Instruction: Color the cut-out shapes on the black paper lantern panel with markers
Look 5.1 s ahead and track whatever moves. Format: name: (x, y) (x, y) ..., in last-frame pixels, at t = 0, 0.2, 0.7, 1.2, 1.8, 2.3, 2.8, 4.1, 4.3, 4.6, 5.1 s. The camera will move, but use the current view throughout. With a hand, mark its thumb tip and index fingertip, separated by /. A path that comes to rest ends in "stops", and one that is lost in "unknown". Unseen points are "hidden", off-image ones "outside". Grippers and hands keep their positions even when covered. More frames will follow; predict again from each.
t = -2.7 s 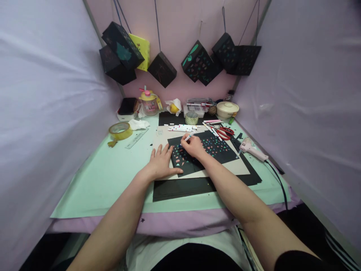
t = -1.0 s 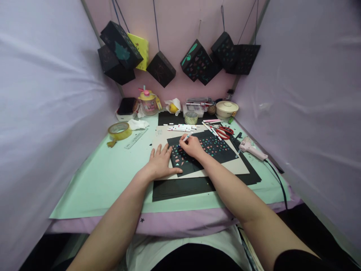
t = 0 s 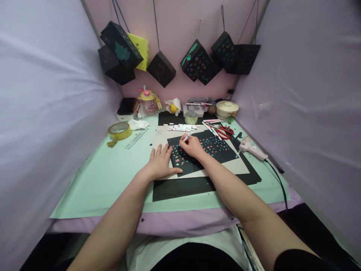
white marker with blue tip: (186, 138) (187, 138) (186, 138) (186, 138) (187, 138) (186, 138) (186, 138) (193, 134) (195, 133) (195, 132) (187, 141)
right hand: (181, 141)/(181, 145) (182, 141)/(182, 144) (181, 141)/(181, 144) (182, 141)/(181, 144) (182, 141)/(181, 144) (181, 141)/(181, 144) (181, 141)/(181, 144) (185, 133)/(184, 137) (188, 129)/(186, 129) (187, 133)/(186, 135) (179, 142)/(179, 146)

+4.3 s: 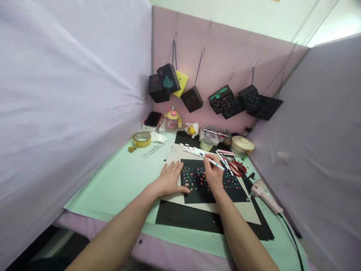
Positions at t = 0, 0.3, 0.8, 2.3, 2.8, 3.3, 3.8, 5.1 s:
white marker with blue tip: (214, 163) (214, 162) (202, 168) (201, 169) stops
right hand: (208, 158)/(206, 157) (205, 160)/(204, 163) (194, 166)/(193, 170) (193, 168)/(193, 171) stops

